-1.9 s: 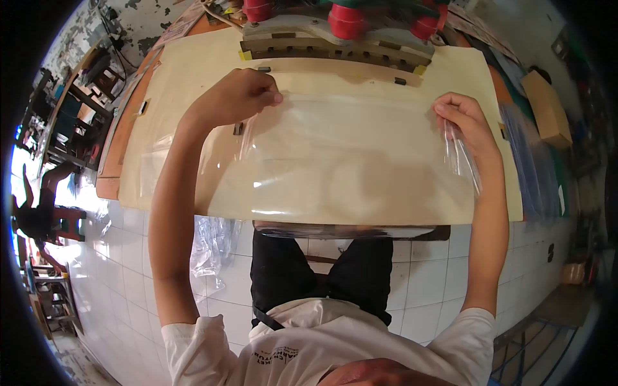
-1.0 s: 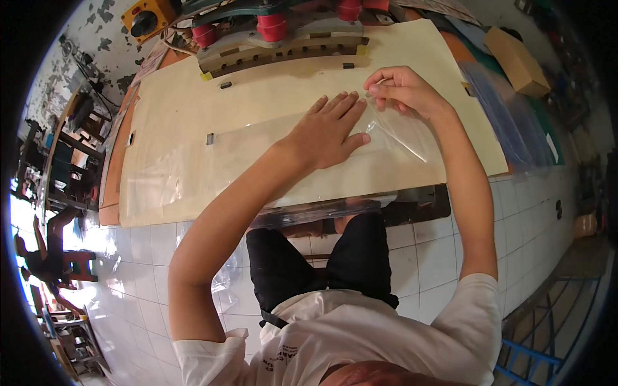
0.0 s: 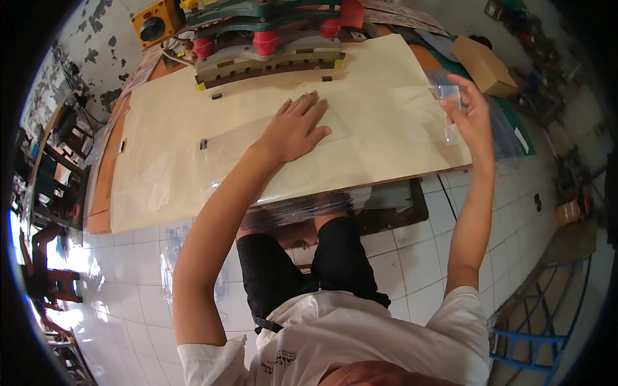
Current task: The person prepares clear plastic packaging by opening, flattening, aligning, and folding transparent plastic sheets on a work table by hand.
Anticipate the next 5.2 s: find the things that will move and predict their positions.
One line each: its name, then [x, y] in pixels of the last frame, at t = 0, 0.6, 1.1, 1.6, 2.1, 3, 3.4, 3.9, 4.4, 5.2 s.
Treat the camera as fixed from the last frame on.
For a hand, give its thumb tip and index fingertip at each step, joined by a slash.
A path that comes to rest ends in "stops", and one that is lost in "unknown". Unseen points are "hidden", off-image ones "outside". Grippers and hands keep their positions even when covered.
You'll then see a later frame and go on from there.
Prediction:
bluish transparent plastic sheet: [497, 121] [470, 108] [463, 98] [481, 109] [468, 107] [471, 110] [475, 115] stops
left hand: [325, 130]/[322, 102] [319, 126]/[342, 116] unknown
right hand: [443, 100]/[446, 80] [464, 134]/[469, 116] [484, 122]/[477, 103] [503, 109]/[499, 101] [490, 99]/[486, 95] [466, 125]/[477, 120] [433, 109]/[436, 95] [300, 92]/[305, 97] [319, 109]/[318, 99] [321, 97]/[316, 95]

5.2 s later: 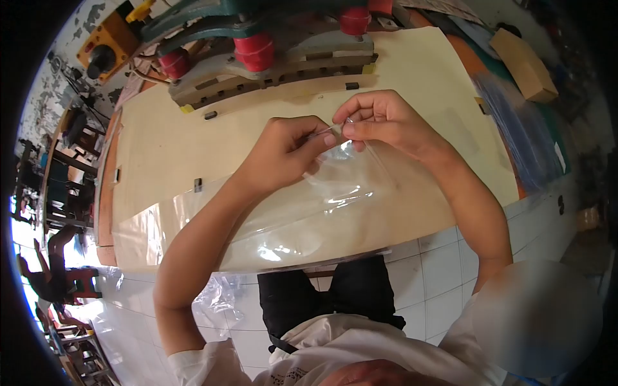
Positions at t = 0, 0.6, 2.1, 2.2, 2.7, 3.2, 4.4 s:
left hand: [334, 142]/[330, 146] [330, 146]/[324, 157] [333, 149]/[330, 155] [333, 148]/[330, 154] [335, 151]/[329, 155] [342, 163]/[330, 165] [326, 165]/[332, 173]
right hand: [347, 131]/[340, 125] [354, 137]/[349, 143] [350, 145]/[341, 139] [348, 146]/[341, 140] [336, 150]/[338, 148] [332, 152]/[345, 149] [342, 137]/[341, 148]

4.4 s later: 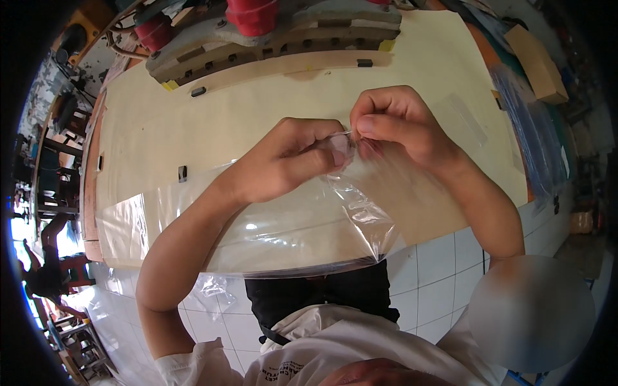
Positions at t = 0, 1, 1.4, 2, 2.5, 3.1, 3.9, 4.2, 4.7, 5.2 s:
long clear plastic sheet: [307, 210] [307, 211] [304, 213] [293, 217] [290, 217] [297, 215] [312, 206] [310, 209] stops
left hand: [338, 157]/[343, 166] [338, 157]/[345, 162] [339, 158]/[332, 166] [341, 154]/[334, 170] [341, 153]/[339, 168] [341, 152]/[338, 163] [348, 154]/[349, 156] stops
right hand: [361, 124]/[358, 138] [363, 145]/[360, 144] [390, 115]/[368, 106] unknown

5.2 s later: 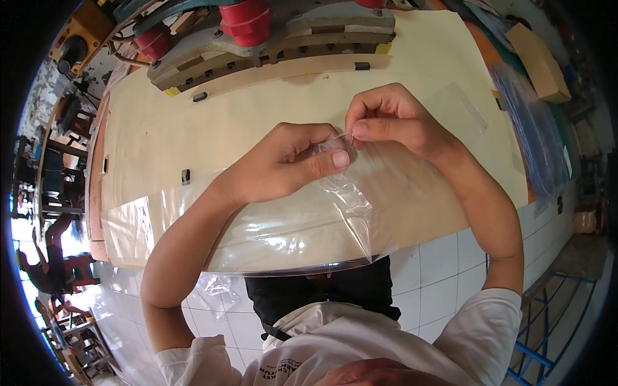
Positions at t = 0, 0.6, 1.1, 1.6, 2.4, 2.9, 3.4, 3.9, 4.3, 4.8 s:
left hand: [346, 158]/[344, 160] [346, 174]/[344, 160] [345, 169]/[341, 163] [340, 160]/[344, 159] stops
right hand: [358, 133]/[351, 140] [356, 120]/[351, 139] [361, 125]/[350, 139] [356, 133]/[350, 139] [353, 126]/[351, 139] [348, 120]/[351, 140] [354, 107]/[351, 138] [362, 130]/[351, 137] [362, 133]/[351, 138] [360, 136]/[353, 140]

